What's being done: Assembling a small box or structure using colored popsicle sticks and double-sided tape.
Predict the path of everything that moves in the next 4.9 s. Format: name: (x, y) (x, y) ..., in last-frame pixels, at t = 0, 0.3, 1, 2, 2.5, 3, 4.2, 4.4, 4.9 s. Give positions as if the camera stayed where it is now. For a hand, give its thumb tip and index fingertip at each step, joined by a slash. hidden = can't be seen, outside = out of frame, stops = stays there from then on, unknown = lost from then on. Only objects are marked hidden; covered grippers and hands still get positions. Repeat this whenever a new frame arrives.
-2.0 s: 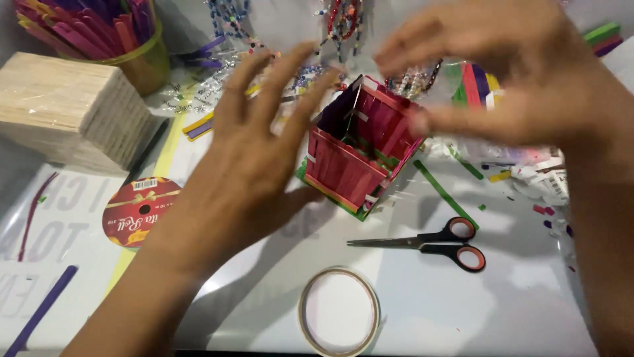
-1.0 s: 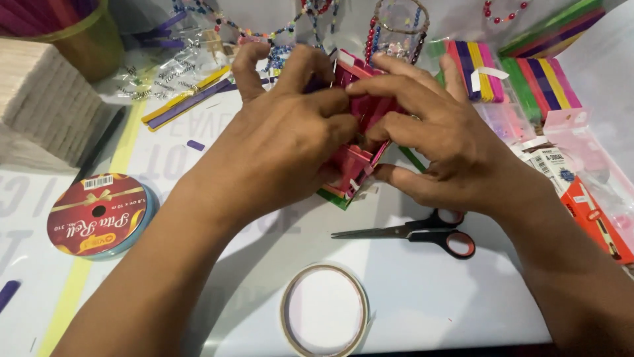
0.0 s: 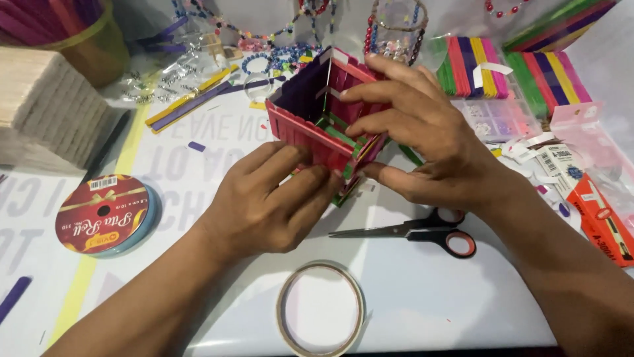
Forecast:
pink and purple popsicle stick box: (327, 119) (324, 117) (322, 115) (323, 116) (321, 121) (320, 118) (310, 122) (316, 122) (320, 140)
left hand: (336, 180)/(330, 182) (344, 177)/(333, 181) (338, 185)/(326, 192) (336, 192)/(328, 192) (336, 201)/(320, 200) (327, 196)/(319, 201) (322, 199)/(316, 204) (321, 198)/(309, 205) (295, 128)/(323, 72)
right hand: (355, 164)/(351, 132) (354, 162)/(348, 132) (344, 164)/(346, 132) (353, 170)/(348, 135) (343, 182)/(347, 139) (335, 188)/(339, 153) (338, 173)/(370, 172) (334, 195)/(342, 181) (374, 178)/(376, 102)

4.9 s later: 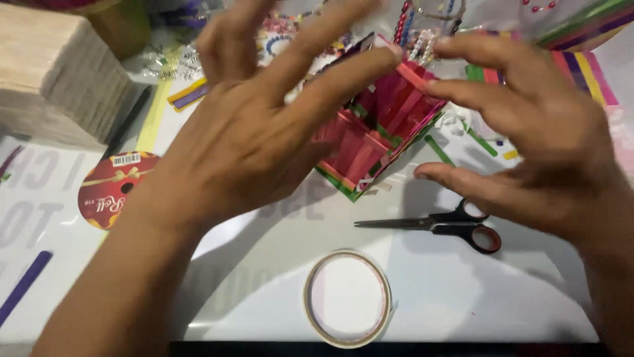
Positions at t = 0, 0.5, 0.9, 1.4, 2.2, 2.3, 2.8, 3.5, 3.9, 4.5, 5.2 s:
pink and purple popsicle stick box: (372, 119) (377, 112) (370, 98) (371, 99) (352, 99) (351, 99) (348, 99) (357, 101) (352, 101) stops
left hand: (344, 106)/(390, 45) (382, 122)/(411, 120) (387, 119)/(462, 67) (395, 138)/(483, 14) (389, 143)/(406, 136) (386, 143)/(396, 137) (382, 153)/(393, 129) (376, 151)/(380, 138) (366, 135)/(365, 138) (372, 123)/(367, 137) (366, 143)/(392, 129)
right hand: (417, 164)/(433, 83) (412, 144)/(425, 110) (403, 181)/(413, 166) (395, 162)/(394, 152) (387, 160)/(397, 163) (387, 159)/(394, 169) (389, 155)/(406, 171) (386, 158)/(391, 159) (379, 161)/(386, 158) (388, 153)/(395, 150) (389, 147)/(398, 150)

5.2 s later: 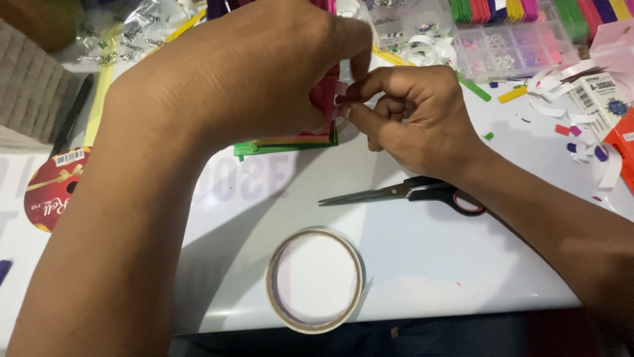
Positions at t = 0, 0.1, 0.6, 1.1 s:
left hand: (308, 108)/(337, 87) (309, 110)/(356, 71) (305, 114)/(319, 105) (322, 128)/(339, 97)
right hand: (343, 109)/(355, 111) (343, 111)/(351, 111) (339, 118)/(343, 111) (342, 124)/(346, 113)

